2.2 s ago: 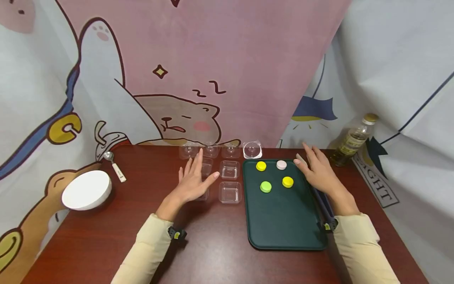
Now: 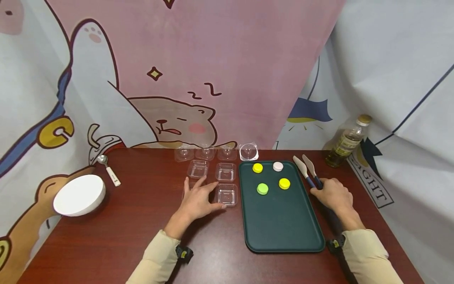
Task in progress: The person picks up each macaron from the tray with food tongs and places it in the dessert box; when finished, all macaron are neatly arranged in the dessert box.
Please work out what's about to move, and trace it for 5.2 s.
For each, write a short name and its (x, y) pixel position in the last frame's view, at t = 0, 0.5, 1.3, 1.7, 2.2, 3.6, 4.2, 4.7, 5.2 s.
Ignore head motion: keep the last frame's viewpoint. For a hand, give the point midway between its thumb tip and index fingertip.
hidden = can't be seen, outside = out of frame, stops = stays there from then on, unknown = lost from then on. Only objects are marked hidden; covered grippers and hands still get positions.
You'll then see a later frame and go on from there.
food tongs with navy handles: (316, 185) (321, 180) (320, 178) (315, 178) (306, 180) (290, 186) stops
right hand: (322, 186) (326, 181) (327, 180) (322, 180) (314, 182) (297, 188) stops

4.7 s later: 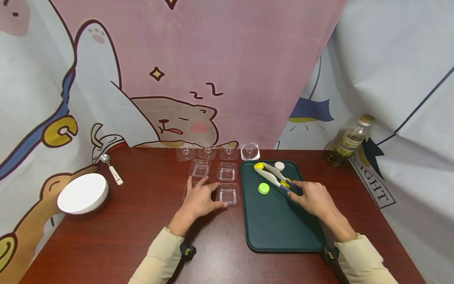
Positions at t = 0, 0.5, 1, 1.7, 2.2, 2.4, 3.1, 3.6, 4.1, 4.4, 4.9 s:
food tongs with navy handles: (288, 187) (288, 187) (286, 186) (282, 188) (272, 201) (270, 202) (266, 206) (266, 206) (258, 204) stops
yellow macaron: (259, 166) (259, 168) (256, 167) (248, 168) (235, 183) (233, 187) (229, 191) (221, 194) stops
right hand: (296, 188) (297, 189) (294, 188) (291, 192) (282, 204) (280, 206) (276, 208) (276, 209) (269, 207) stops

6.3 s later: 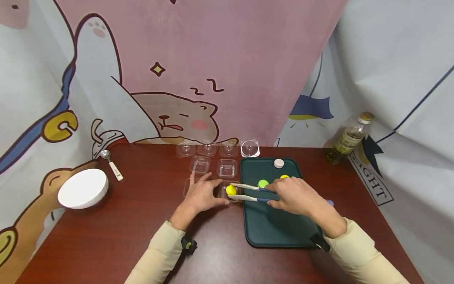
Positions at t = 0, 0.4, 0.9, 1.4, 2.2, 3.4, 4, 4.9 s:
food tongs with navy handles: (263, 195) (264, 196) (287, 178) (305, 172) (307, 178) (307, 182) (307, 177) (283, 173)
pale pink macaron: (279, 163) (279, 163) (279, 163) (279, 163) (279, 163) (280, 164) (278, 157) (252, 157)
left hand: (231, 191) (229, 191) (228, 175) (229, 161) (231, 166) stops
right hand: (274, 199) (274, 199) (300, 182) (315, 177) (318, 181) (314, 185) (314, 180) (289, 176)

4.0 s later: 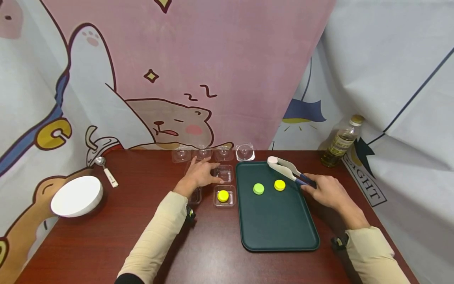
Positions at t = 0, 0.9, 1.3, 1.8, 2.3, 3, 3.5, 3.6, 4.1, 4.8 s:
food tongs with navy handles: (301, 179) (277, 176) (265, 178) (257, 180) (257, 180) (261, 180) (283, 183) (284, 185) (288, 192) (291, 195)
pale pink macaron: (272, 160) (246, 160) (234, 165) (226, 169) (226, 172) stops
left hand: (226, 173) (226, 173) (227, 173) (226, 173) (227, 173) (227, 172) (209, 167) (203, 167) (194, 169) (193, 170)
right hand: (308, 182) (283, 178) (270, 180) (263, 182) (262, 182) (268, 182) (289, 185) (291, 187) (295, 195) (298, 197)

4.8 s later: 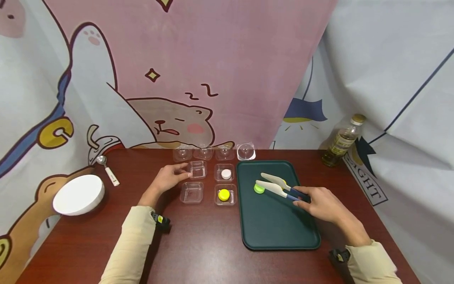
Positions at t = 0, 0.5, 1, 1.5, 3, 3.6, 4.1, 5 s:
food tongs with navy handles: (292, 194) (293, 196) (292, 198) (292, 199) (263, 175) (243, 170) (227, 168) (224, 172)
green macaron: (259, 188) (259, 188) (259, 188) (259, 187) (232, 166) (214, 163) (199, 163) (199, 170)
right hand: (299, 196) (299, 198) (298, 200) (297, 201) (267, 177) (248, 172) (232, 169) (229, 174)

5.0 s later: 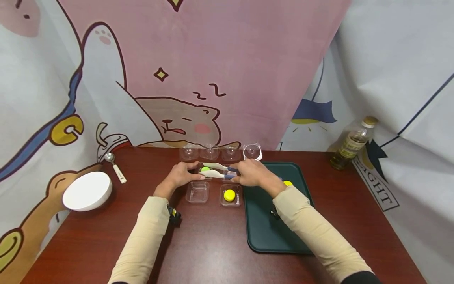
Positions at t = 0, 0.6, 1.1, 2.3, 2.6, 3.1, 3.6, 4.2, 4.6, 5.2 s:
food tongs with navy handles: (231, 173) (242, 169) (275, 168) (317, 201) (320, 203) (319, 204) (316, 197) (289, 183) (270, 185) (246, 193)
yellow macaron: (288, 184) (288, 184) (288, 184) (288, 184) (288, 184) (287, 185) (283, 177) (255, 168) (236, 171) (213, 185)
left hand: (206, 169) (206, 169) (204, 166) (197, 192) (201, 191) (203, 191) stops
right hand: (235, 174) (246, 171) (280, 171) (322, 202) (326, 205) (326, 207) (323, 198) (295, 186) (274, 187) (252, 194)

